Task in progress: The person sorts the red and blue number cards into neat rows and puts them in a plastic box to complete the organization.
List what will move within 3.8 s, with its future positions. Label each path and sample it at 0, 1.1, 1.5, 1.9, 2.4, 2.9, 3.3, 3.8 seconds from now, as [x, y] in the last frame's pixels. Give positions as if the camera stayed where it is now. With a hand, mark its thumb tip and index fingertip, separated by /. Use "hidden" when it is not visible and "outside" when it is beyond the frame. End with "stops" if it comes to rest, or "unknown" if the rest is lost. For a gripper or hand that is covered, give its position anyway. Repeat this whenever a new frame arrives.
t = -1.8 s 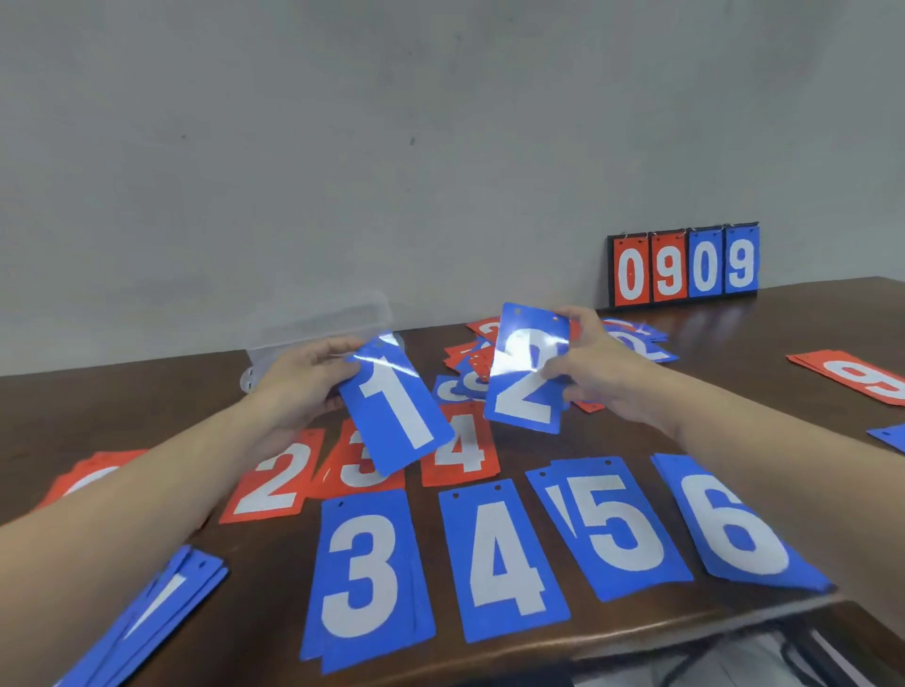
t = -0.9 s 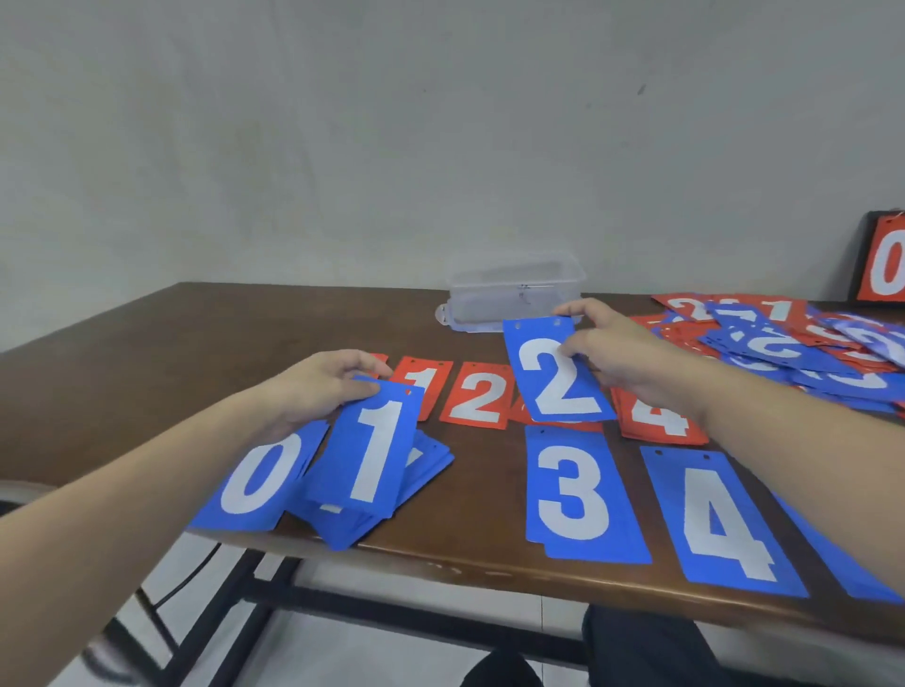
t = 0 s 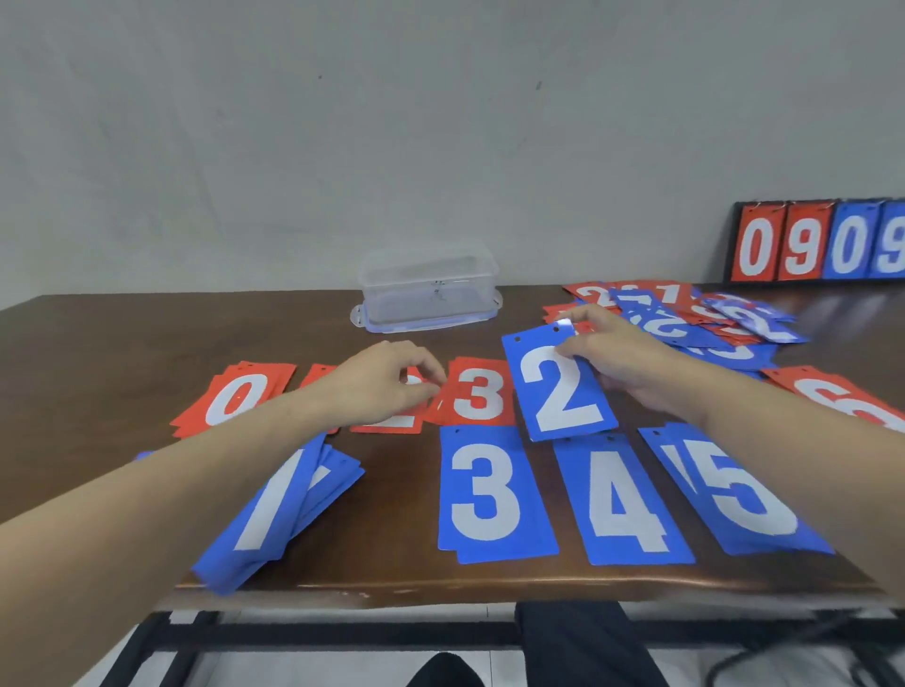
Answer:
blue number 2 card: [557, 381] [415, 474] [415, 478] [399, 489] stops
blue number 2 card: [672, 330] [672, 330] [672, 330] [672, 330] [672, 330] [672, 330] [669, 331] [652, 333]
left hand: [435, 386]/[443, 385] [319, 501]/[311, 432] [321, 466]/[311, 422] [409, 395]/[400, 363] [583, 356]/[578, 336] [659, 333]/[652, 316] [678, 342]/[665, 323] [659, 346]/[649, 321]
right hand: [557, 349]/[551, 329] [406, 445]/[401, 422] [386, 479]/[383, 457] [460, 403]/[456, 395] [665, 348]/[660, 349] [752, 327]/[748, 321] [762, 311]/[757, 316] [744, 334]/[763, 300]

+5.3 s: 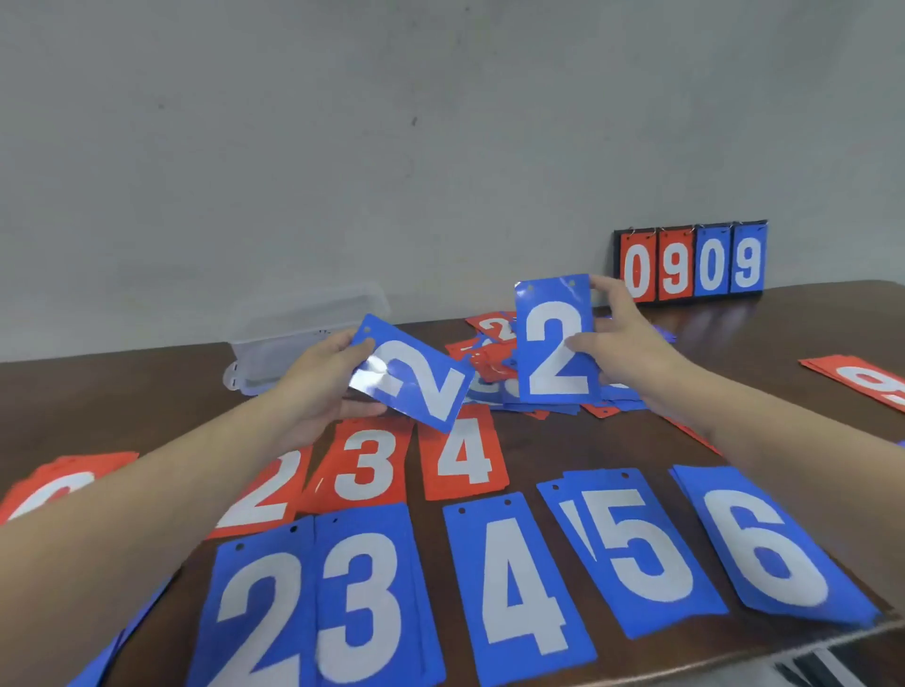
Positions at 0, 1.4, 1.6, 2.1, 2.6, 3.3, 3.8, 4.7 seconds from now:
blue number 2 card: [409, 374] [216, 512] [222, 537] hidden hidden hidden hidden hidden
blue number 2 card: [556, 340] [267, 488] [241, 525] [255, 597] [250, 606] stops
left hand: [376, 339]/[391, 343] [168, 446]/[194, 433] [167, 455]/[205, 441] [98, 478]/[130, 462] [270, 436]/[290, 428] [509, 376]/[519, 375] [583, 368]/[573, 344] [538, 364]/[547, 361]
right hand: [573, 340]/[576, 287] [289, 437]/[304, 406] [250, 464]/[267, 424] [252, 540]/[248, 516] [351, 462]/[355, 451] [615, 370]/[611, 369] [656, 347]/[649, 344] [613, 350]/[607, 329]

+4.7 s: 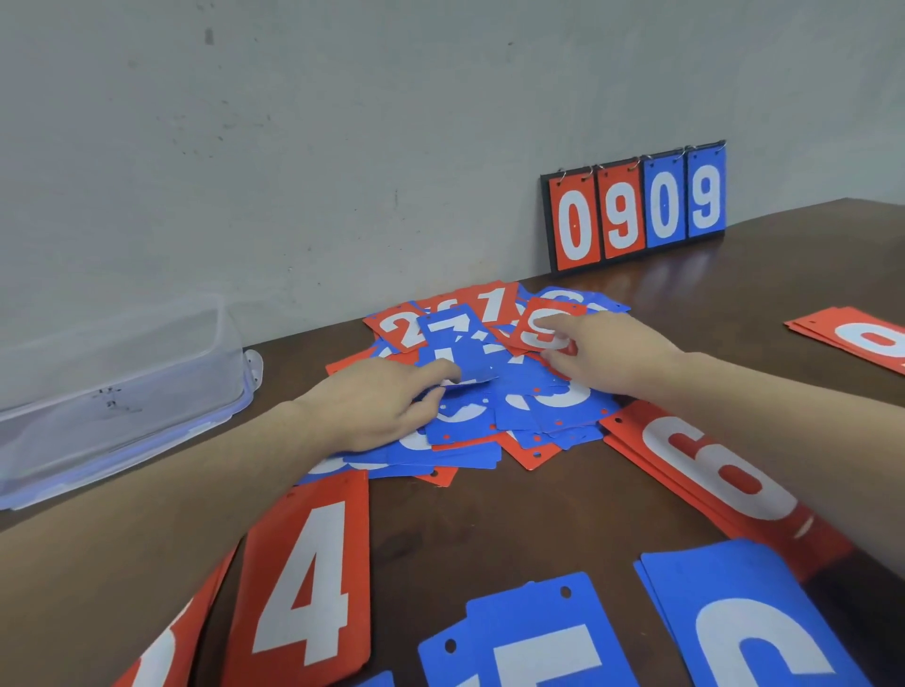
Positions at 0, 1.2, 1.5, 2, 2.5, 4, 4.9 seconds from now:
blue number 1 card: [460, 368] [311, 405] [219, 443] outside outside hidden hidden
red number 9 card: [546, 326] [488, 358] [410, 413] [300, 480] [74, 638] [521, 402] [897, 321]
left hand: [441, 387]/[455, 377] [253, 429]/[259, 382] [112, 465]/[92, 419] outside outside [437, 481]/[416, 427] [739, 305]/[765, 286]
right hand: [546, 346]/[537, 315] [540, 359]/[527, 358] [461, 409]/[467, 344] [323, 433]/[313, 398] [65, 582]/[36, 556] [587, 428]/[599, 397] outside

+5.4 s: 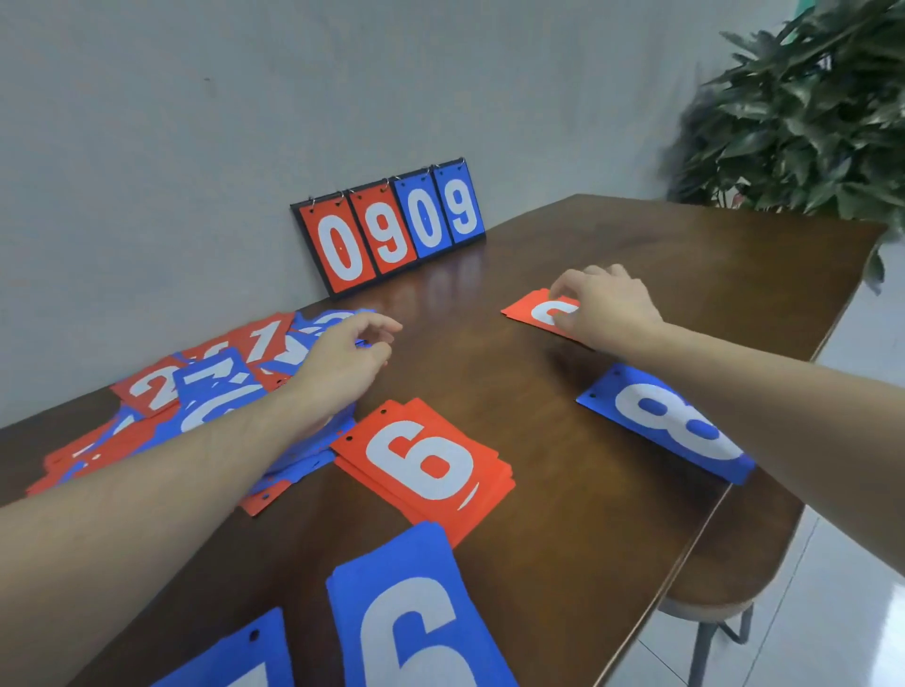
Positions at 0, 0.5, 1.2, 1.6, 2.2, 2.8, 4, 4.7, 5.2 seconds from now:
blue number 2 card: [207, 421] [207, 421] [207, 421] [201, 431] [206, 423] [176, 409] outside outside outside
blue number 4 card: [297, 348] [297, 348] [297, 348] [303, 358] [325, 339] [295, 365] [17, 568] outside [157, 670]
left hand: [382, 341]/[401, 328] [194, 423]/[205, 403] [202, 452]/[208, 407] [198, 459]/[201, 423] [192, 445]/[196, 407] [114, 456]/[116, 401] outside unknown
right hand: [555, 311]/[553, 298] [360, 375]/[349, 377] [287, 352]/[297, 326] [284, 385]/[317, 370] [325, 363]/[335, 308] [304, 341]/[303, 341] outside outside outside

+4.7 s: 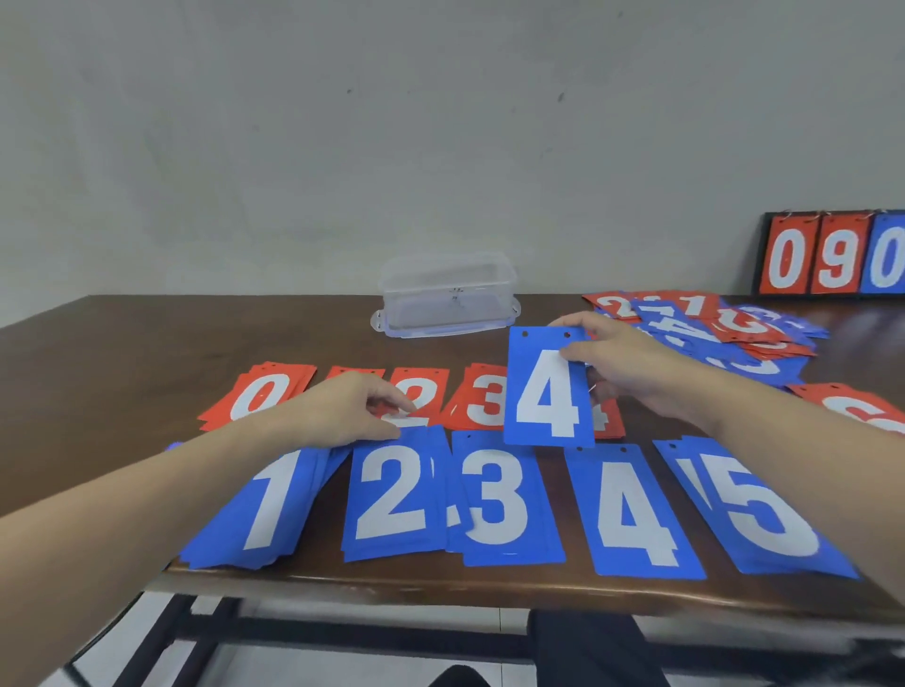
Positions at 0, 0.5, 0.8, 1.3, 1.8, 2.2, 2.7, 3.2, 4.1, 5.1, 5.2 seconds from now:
blue number 4 card: [549, 387] [643, 443] [623, 503] [605, 496] stops
blue number 4 card: [676, 329] [676, 329] [676, 329] [676, 329] [676, 329] [676, 329] [673, 341] [660, 340] [594, 328] [451, 320] [432, 325]
red number 2 card: [738, 324] [738, 324] [738, 324] [738, 324] [738, 324] [739, 318] [753, 332] [753, 329] [736, 308] [609, 360] [586, 362]
left hand: [402, 426]/[416, 410] [517, 397]/[526, 396] [533, 394]/[542, 394] [582, 354]/[590, 346] [644, 337]/[647, 324] [675, 334]/[673, 328] [672, 332]/[660, 341] [675, 344]/[663, 306] [588, 333]/[596, 265] [447, 334]/[438, 258] [423, 332]/[414, 263]
right hand: [562, 347]/[548, 335] [643, 378]/[637, 377] [616, 438]/[622, 425] [692, 368]/[691, 363] [764, 340]/[754, 329] [739, 332]/[736, 318] [754, 346]/[782, 358] [753, 355]/[773, 308] [763, 325]/[774, 311] [625, 319]/[620, 306] [603, 321]/[598, 311]

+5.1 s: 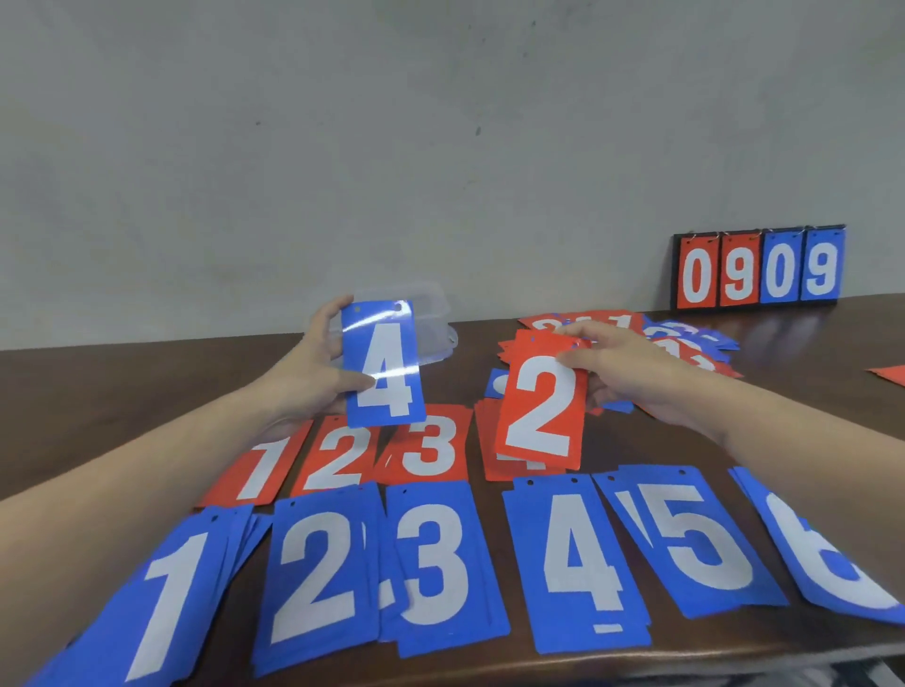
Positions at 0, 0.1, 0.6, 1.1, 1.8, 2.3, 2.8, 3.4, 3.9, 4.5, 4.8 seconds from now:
blue number 4 card: [382, 363] [361, 369] [255, 412] [244, 428] [482, 443] [561, 543] [533, 525] stops
red number 2 card: [543, 398] [521, 401] [362, 422] [334, 450] [347, 448] [347, 448] [347, 448] hidden hidden hidden hidden
red number 2 card: [689, 354] [689, 354] [689, 354] [689, 354] [689, 354] [689, 354] [689, 354] [689, 354] [682, 353] [705, 325] [700, 324]
left hand: [375, 381]/[361, 299] [349, 381]/[335, 307] [222, 382]/[223, 351] [209, 392]/[206, 368] [441, 408]/[458, 380] [547, 484]/[553, 462] [556, 387]/[559, 384] [607, 350]/[603, 326] [622, 357]/[614, 341] [624, 367]/[603, 333] [604, 356]/[587, 333]
right hand: [556, 352]/[551, 338] [535, 355]/[530, 344] [387, 393]/[386, 371] [349, 426]/[351, 393] [550, 371]/[543, 362] [660, 396]/[655, 387] [670, 383]/[664, 374] [712, 352]/[705, 340] [679, 368]/[697, 338] [726, 326]/[721, 325] [710, 346]/[719, 336]

